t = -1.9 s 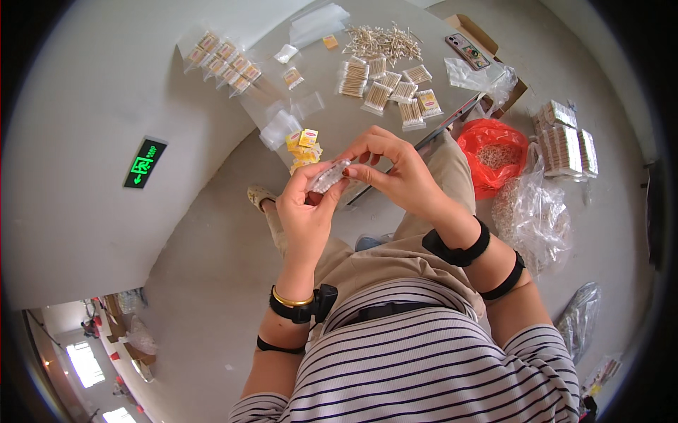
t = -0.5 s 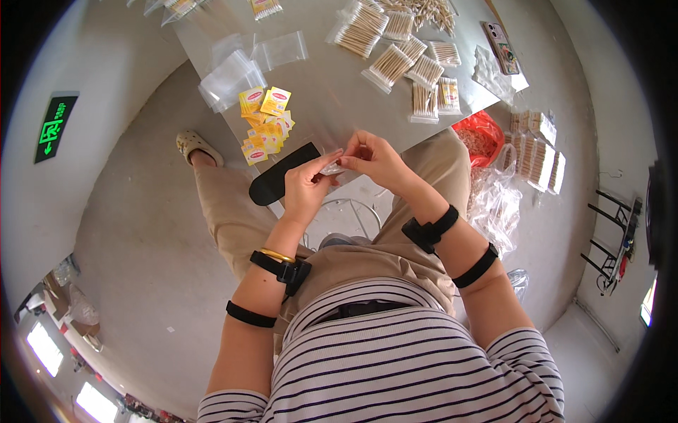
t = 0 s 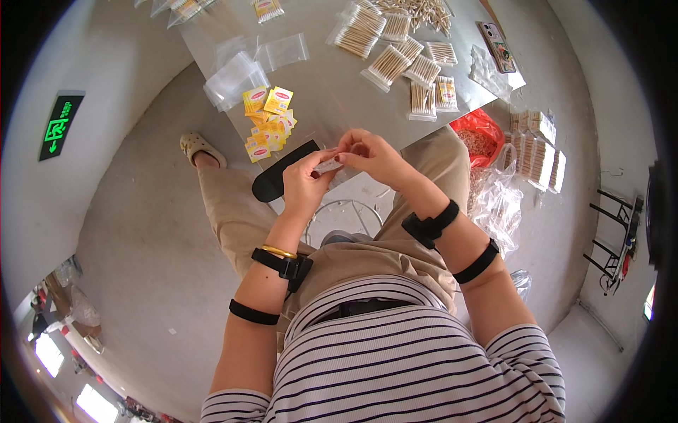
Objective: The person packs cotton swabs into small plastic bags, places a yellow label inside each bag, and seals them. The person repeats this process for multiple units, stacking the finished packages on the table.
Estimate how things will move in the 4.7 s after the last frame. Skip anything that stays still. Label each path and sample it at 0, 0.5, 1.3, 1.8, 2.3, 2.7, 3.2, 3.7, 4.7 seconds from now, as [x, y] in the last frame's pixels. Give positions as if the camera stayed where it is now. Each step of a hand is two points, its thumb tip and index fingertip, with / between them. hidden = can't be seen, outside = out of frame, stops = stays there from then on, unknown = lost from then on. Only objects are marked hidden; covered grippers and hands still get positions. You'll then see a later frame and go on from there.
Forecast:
clear bag of cotton swabs with yellow label: [329, 166] [328, 164] [332, 168] [337, 178] [338, 184] [344, 194] [342, 211] [344, 195] [339, 184]
left hand: [337, 166]/[336, 152] [337, 168]/[338, 157] [346, 173]/[341, 165] [351, 183]/[345, 173] [352, 193]/[345, 176] [349, 203]/[347, 187] [356, 212]/[347, 195] [332, 196]/[333, 192] [325, 176]/[327, 176]
right hand: [338, 161]/[340, 153] [345, 162]/[341, 156] [352, 159]/[351, 155] [357, 170]/[358, 164] [359, 175]/[358, 169] [367, 181]/[365, 178] [365, 208]/[361, 198] [355, 190]/[353, 182] [346, 173]/[344, 167]

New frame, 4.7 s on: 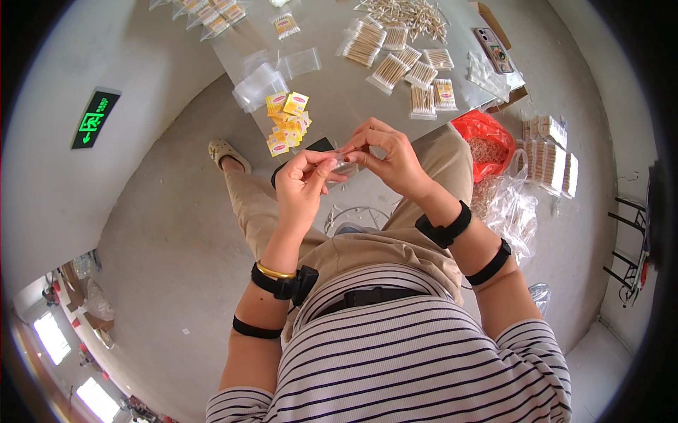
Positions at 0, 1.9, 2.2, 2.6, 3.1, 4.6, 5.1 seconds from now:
clear bag of cotton swabs with yellow label: [343, 166] [334, 158] [338, 161] [336, 160] [337, 158] [335, 155] [333, 164]

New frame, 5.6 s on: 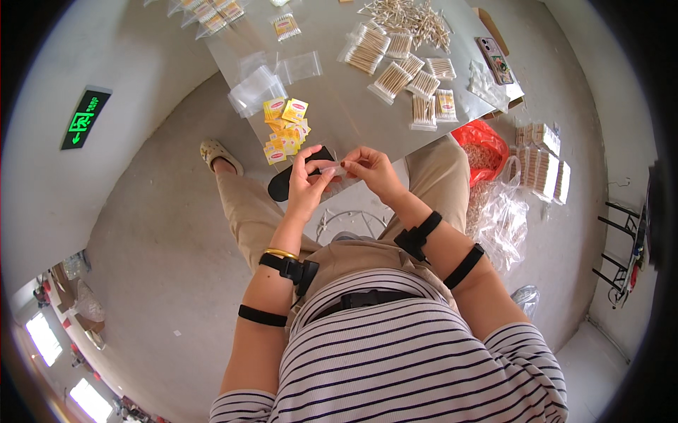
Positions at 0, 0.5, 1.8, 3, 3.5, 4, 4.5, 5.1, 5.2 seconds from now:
clear bag of cotton swabs with yellow label: [334, 171] [335, 175] [369, 268] [392, 337] [393, 330] [391, 328] [387, 307] [363, 368] [357, 375]
left hand: [333, 170]/[320, 151] [341, 180]/[327, 147] [373, 277]/[353, 222] [387, 331]/[379, 322] [392, 321]/[378, 314] [391, 322]/[380, 300] [396, 319]/[370, 265] [359, 375]/[318, 346] [350, 383]/[307, 360]
right hand: [343, 162]/[344, 163] [341, 169]/[346, 165] [401, 271]/[399, 247] [426, 330]/[426, 325] [420, 322]/[420, 318] [416, 312]/[404, 305] [408, 298]/[398, 281] [436, 361]/[425, 344] [432, 365]/[423, 353]

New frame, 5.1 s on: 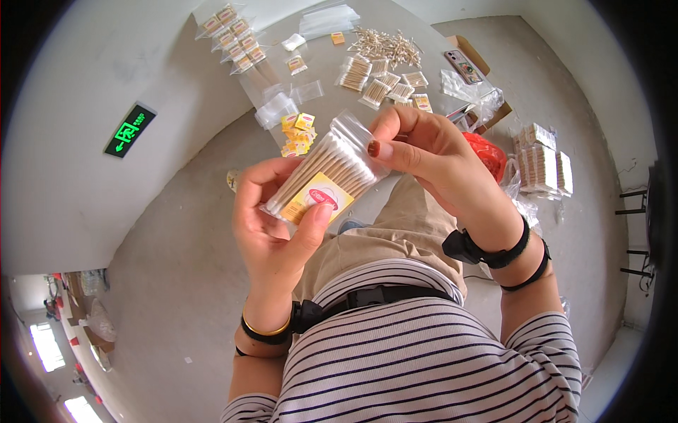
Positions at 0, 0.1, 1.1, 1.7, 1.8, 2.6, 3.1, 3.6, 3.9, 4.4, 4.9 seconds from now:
clear bag of cotton swabs with yellow label: [323, 178] [317, 180] [344, 159] [335, 172] [330, 174] [331, 180] [326, 175] [322, 174] [318, 175] [314, 174] [313, 172]
left hand: [325, 206]/[290, 161] [315, 207]/[279, 161] [338, 186]/[330, 192] [335, 181]/[286, 122] [331, 180]/[282, 123] [325, 181]/[287, 124] [325, 178]/[281, 129] [328, 182]/[278, 136] [315, 181]/[270, 132] [299, 179]/[266, 128] [297, 177]/[269, 128]
right hand: [377, 148]/[370, 151] [379, 163]/[373, 162] [354, 198]/[364, 189] [395, 170]/[397, 159] [393, 169]/[395, 157] [390, 185]/[377, 181] [374, 187]/[375, 174] [364, 179]/[367, 176] [364, 180]/[367, 176] [371, 179]/[370, 173] [372, 176]/[365, 162]

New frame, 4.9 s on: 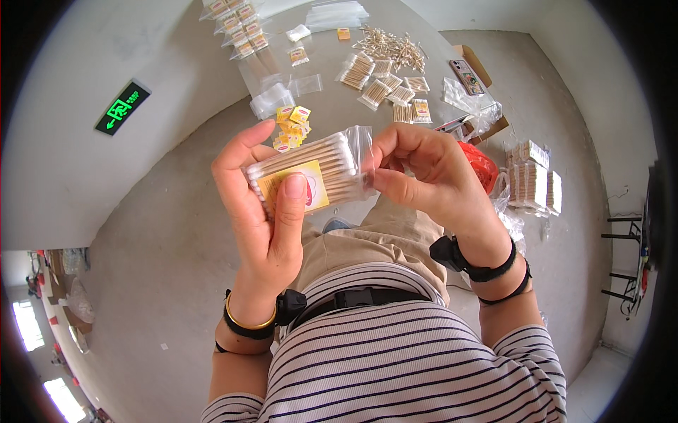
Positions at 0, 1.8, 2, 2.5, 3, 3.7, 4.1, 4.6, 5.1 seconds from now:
clear bag of cotton swabs with yellow label: [309, 173] [305, 179] [299, 177] [302, 176] [312, 193] [298, 181] [323, 187] [326, 185] [330, 173]
left hand: [292, 179]/[267, 122] [295, 189]/[257, 138] [277, 180]/[249, 133] [273, 169]/[265, 126] [283, 187]/[277, 141] [272, 189]/[255, 152] [335, 206]/[308, 168] [306, 177]/[308, 174] [316, 162]/[313, 162]
right hand: [370, 184]/[364, 168] [371, 192]/[372, 179] [393, 177]/[391, 167] [452, 164]/[440, 139] [362, 208]/[346, 158] [355, 202]/[337, 169] [340, 166]/[337, 159] [338, 164]/[333, 161] [336, 155]/[337, 154]

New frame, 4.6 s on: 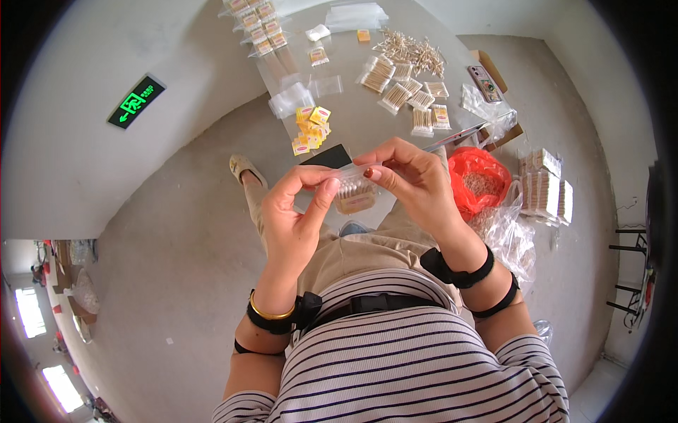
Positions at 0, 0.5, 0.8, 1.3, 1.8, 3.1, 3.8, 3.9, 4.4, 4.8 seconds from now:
clear bag of cotton swabs with yellow label: [353, 190] [356, 177] [351, 172] [345, 168] [344, 178] [366, 196] [377, 220] [380, 225] [376, 240] [373, 242]
left hand: [334, 181]/[335, 178] [342, 166]/[339, 165] [345, 161]/[339, 159] [344, 160]/[335, 166] [344, 169]/[334, 174] [371, 202]/[373, 170] [388, 232]/[385, 202] [389, 240]/[381, 208] [397, 249]/[393, 217] [394, 248]/[395, 222]
right hand: [366, 169]/[360, 166] [362, 159]/[363, 158] [355, 157]/[360, 157] [350, 159]/[355, 159] [349, 173]/[355, 171] [359, 202]/[353, 176] [364, 223]/[350, 198] [366, 227]/[349, 203] [368, 233]/[359, 216] [369, 235]/[357, 218]

